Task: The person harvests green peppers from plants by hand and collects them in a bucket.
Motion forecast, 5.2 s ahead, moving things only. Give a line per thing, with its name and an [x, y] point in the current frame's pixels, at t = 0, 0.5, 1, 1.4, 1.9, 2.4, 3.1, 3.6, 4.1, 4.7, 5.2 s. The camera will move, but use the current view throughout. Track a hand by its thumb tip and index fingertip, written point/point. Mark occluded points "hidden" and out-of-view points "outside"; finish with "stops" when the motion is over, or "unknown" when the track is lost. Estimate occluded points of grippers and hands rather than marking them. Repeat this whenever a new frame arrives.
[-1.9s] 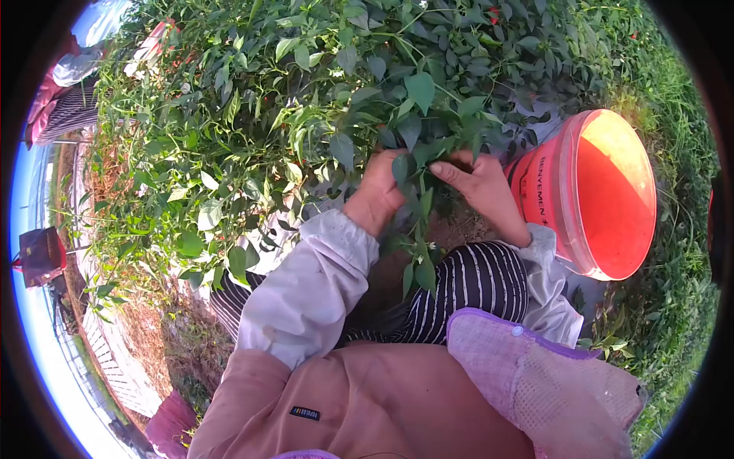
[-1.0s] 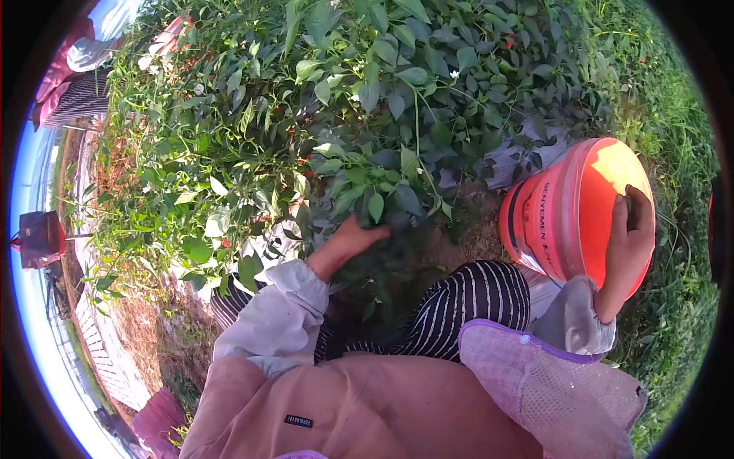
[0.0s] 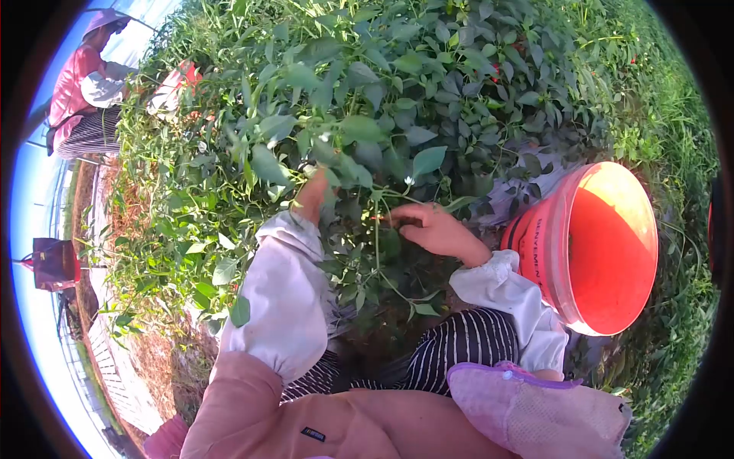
handful of green peppers: hidden hidden [362, 209] [362, 209] [453, 196] hidden hidden [404, 186] [379, 214] [384, 194] [371, 214]
leafy pepper plant branch: [321, 149] [309, 211] [343, 241] [336, 244] [347, 263] [357, 275] [343, 276] [330, 272] [325, 264] [308, 219] [311, 204]
left hand: [349, 149]/[358, 148] [344, 190]/[354, 179] [351, 195]/[360, 177] [365, 226]/[369, 196] [373, 231]/[378, 215] [378, 237]/[387, 211] [359, 245]/[364, 225] [353, 230]/[360, 212] [348, 223]/[355, 205] [324, 201]/[340, 186] [315, 200]/[332, 179]
right hand: [404, 230]/[390, 218] [420, 155]/[417, 142] [412, 225]/[415, 212] [399, 237]/[396, 220] [445, 192]/[444, 171] [406, 289]/[411, 268] [396, 178]/[405, 171] [419, 180]/[425, 172] [359, 199]/[363, 208] [416, 161]/[415, 159] [378, 210]/[375, 204]

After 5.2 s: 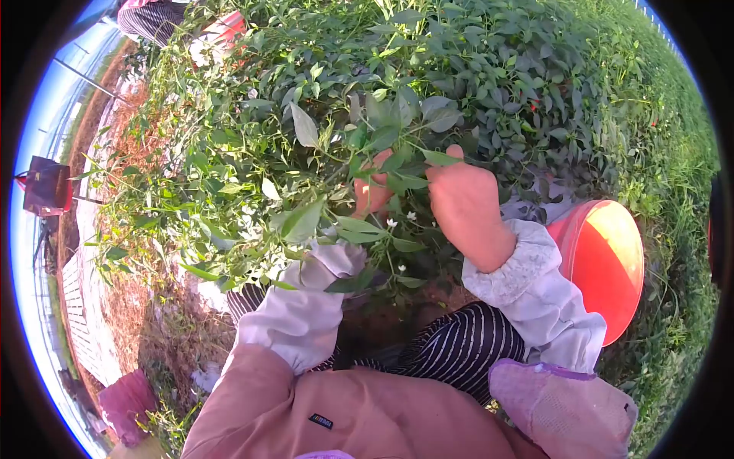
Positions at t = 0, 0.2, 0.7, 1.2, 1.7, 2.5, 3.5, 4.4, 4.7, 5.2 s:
handful of green peppers: [481, 182] [473, 187] [452, 198] [654, 250] [551, 237] hidden hidden hidden hidden hidden
leafy pepper plant branch: [367, 172] [368, 165] [386, 171] [352, 134] [434, 117] hidden hidden hidden hidden hidden
leafy pepper plant branch: hidden hidden hidden hidden hidden [409, 120] [436, 133] [432, 141] [437, 151] [452, 171]
left hand: [374, 169]/[393, 154] [369, 175]/[390, 161] [394, 165]/[408, 150] [384, 143]/[385, 140] [503, 279]/[517, 185] [409, 154]/[422, 149] [444, 169]/[447, 160] [455, 185]/[445, 188] [451, 190]/[449, 190] [458, 196]/[461, 192]
right hand: [438, 190]/[438, 185] [434, 183]/[438, 177] [442, 188]/[442, 171] [654, 233]/[660, 226] [559, 236]/[566, 216] [514, 211]/[510, 208] [464, 177]/[474, 176] [507, 161]/[496, 156] [473, 196]/[479, 197] [483, 235]/[478, 224]

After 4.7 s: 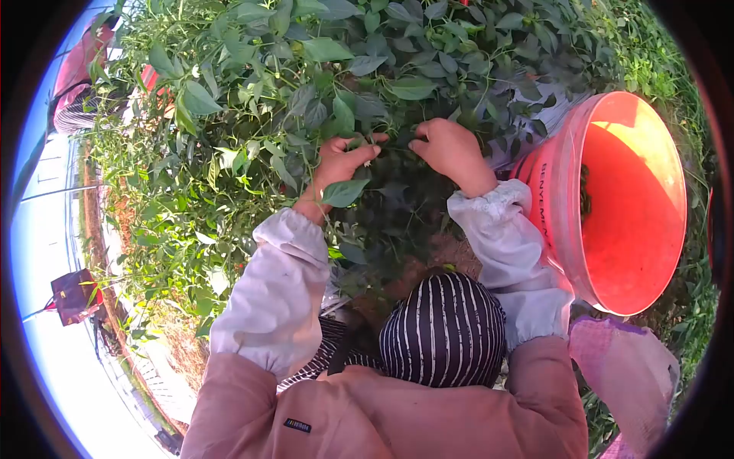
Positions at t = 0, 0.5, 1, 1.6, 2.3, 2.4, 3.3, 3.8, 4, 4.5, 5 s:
handful of green peppers: hidden hidden hidden hidden hidden hidden [428, 169] [430, 217] [595, 254] hidden hidden
leafy pepper plant branch: [338, 115] [359, 132] [341, 140] [369, 154] [378, 222] [376, 219] [343, 149] [352, 160] [338, 149] [324, 135] [385, 136]
left hand: [376, 152]/[377, 151] [379, 159]/[385, 151] [350, 169]/[358, 162] [394, 188]/[397, 159] [376, 224]/[388, 205] [376, 221]/[389, 202] [371, 167]/[377, 162] [378, 184]/[384, 172] [365, 173]/[367, 165] [351, 157]/[349, 150] [398, 163]/[404, 137]
right hand: [417, 143]/[428, 140] [439, 192]/[430, 179] [421, 150]/[424, 149] [414, 197]/[412, 181] [407, 220]/[400, 200] [416, 234]/[413, 220] [404, 176]/[407, 162] [416, 200]/[406, 202] [579, 231]/[598, 211] [457, 192]/[451, 192] [447, 164]/[437, 156]

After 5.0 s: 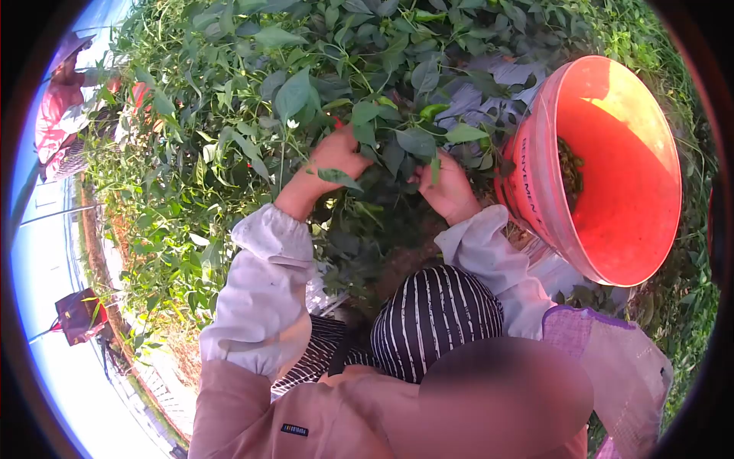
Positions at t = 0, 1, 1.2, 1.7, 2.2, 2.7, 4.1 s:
leafy pepper plant branch: [361, 126] [396, 149] [395, 139] [376, 137] [374, 134] [321, 150] [323, 120]
left hand: [376, 151]/[380, 126] [395, 162]/[389, 148] [394, 166]/[391, 149] [377, 150]/[384, 142] [381, 167]/[377, 153] [314, 153]/[331, 132] [350, 140]/[341, 113]
right hand: [426, 149]/[416, 143] [412, 166]/[414, 153] [408, 167]/[412, 161] [461, 158]/[467, 137] [442, 192]/[423, 206] [377, 155]/[370, 142] [414, 193]/[424, 152]

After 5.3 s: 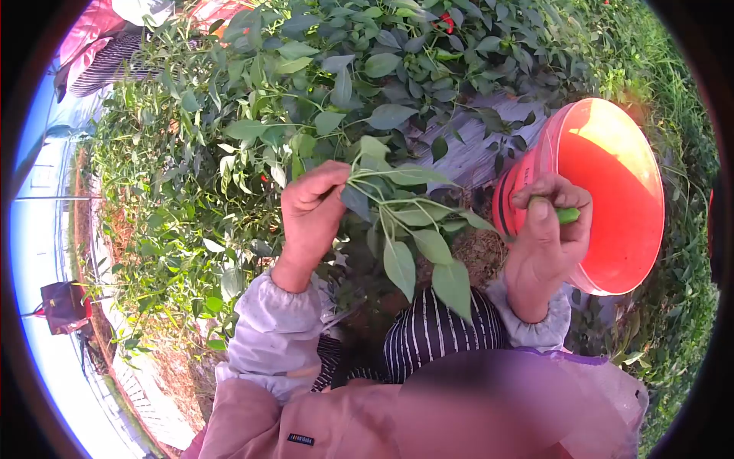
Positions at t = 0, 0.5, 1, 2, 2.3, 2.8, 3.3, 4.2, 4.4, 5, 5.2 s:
handful of green peppers: hidden hidden hidden hidden hidden hidden hidden hidden hidden [464, 120] [452, 132]
leafy pepper plant branch: [373, 184] [314, 188] [361, 230] [286, 230] [300, 232] [280, 235] [265, 237] [265, 233] [278, 230] hidden hidden
left hand: [355, 188]/[359, 177] [305, 180]/[304, 168] [372, 242]/[403, 208] [290, 266]/[283, 254] [302, 266]/[297, 251] [280, 259]/[278, 249] [254, 238]/[266, 231] [264, 247]/[267, 238] [273, 253]/[277, 236] [374, 237]/[406, 228] [402, 110]/[414, 107]
right hand: [515, 209]/[542, 198] [380, 225]/[387, 196] [392, 243]/[394, 233] [365, 185]/[362, 172] [373, 210]/[372, 207] [646, 210]/[661, 203] [424, 163]/[421, 163] [425, 122]/[421, 117] [378, 110]/[371, 107] [488, 85]/[461, 90] [471, 109]/[444, 114]

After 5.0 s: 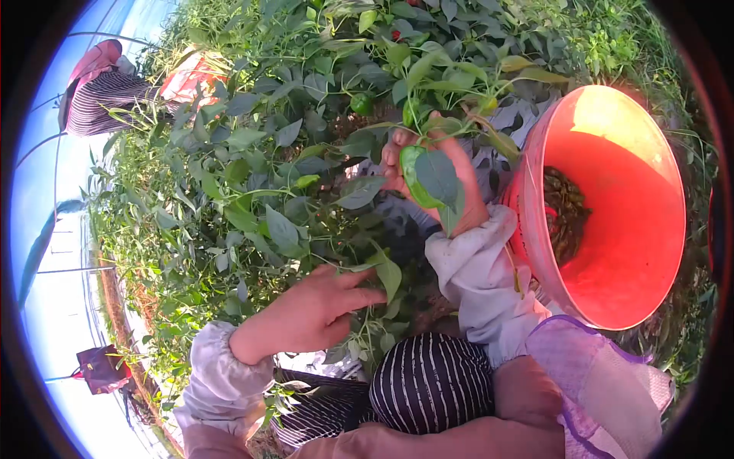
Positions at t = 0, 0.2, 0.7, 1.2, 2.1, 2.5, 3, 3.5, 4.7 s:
handful of green peppers: [415, 172] [403, 192] [435, 198] [439, 231] [442, 193] [426, 213] [437, 199] hidden hidden
left hand: [342, 317]/[373, 304] [334, 190]/[350, 180] [430, 171]/[433, 180] [428, 185]/[429, 183] [356, 128]/[349, 124] [335, 114]/[347, 126] [364, 141]/[374, 154] [401, 185]/[389, 180] [326, 120]/[319, 104]
right hand: [437, 118]/[403, 139] [420, 156]/[390, 173] [454, 198]/[431, 193] [452, 216]/[432, 228] [431, 166]/[415, 169] [411, 180]/[392, 174] [410, 200]/[434, 156] [418, 182]/[413, 156] [359, 91]/[364, 67]

